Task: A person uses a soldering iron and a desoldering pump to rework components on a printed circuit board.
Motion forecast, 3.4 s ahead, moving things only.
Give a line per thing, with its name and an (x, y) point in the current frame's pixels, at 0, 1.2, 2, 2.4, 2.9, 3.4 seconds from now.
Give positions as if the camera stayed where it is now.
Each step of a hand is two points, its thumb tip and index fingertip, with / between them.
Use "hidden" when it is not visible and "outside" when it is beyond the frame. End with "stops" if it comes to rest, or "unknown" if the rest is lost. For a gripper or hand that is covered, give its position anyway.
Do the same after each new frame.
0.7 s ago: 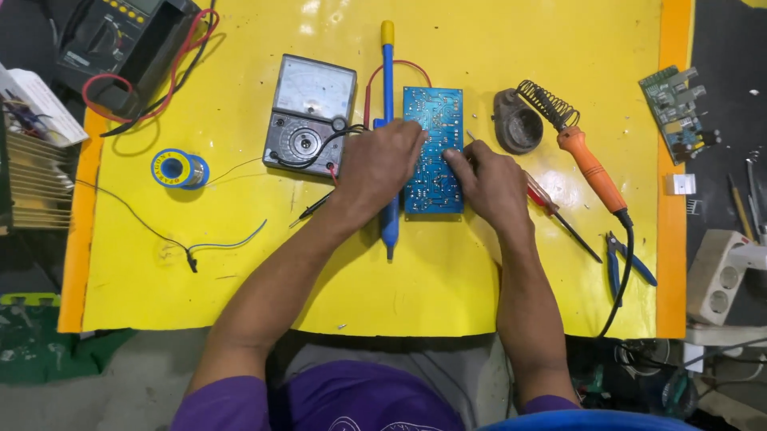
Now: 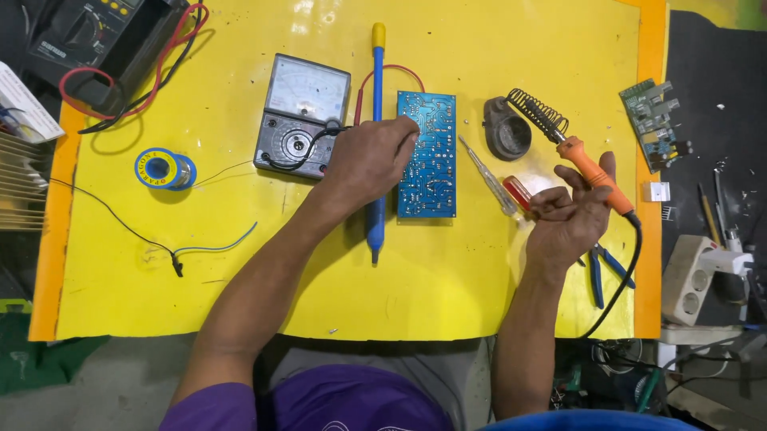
orange soldering iron: (584, 164) (506, 136) (495, 143) (522, 140) (520, 141) (527, 147)
blue printed circuit board: (427, 154) (427, 154) (427, 154) (427, 154) (428, 155) (438, 175)
left hand: (409, 134)/(413, 136) (448, 157)/(453, 157) (436, 148)/(445, 144) (409, 124)/(410, 118) (414, 117)/(410, 118) (415, 118)/(410, 120)
right hand: (608, 189)/(595, 160) (483, 153)/(502, 132) (476, 152)/(490, 135) (510, 148)/(520, 129) (521, 141)/(523, 130) (528, 144)/(524, 135)

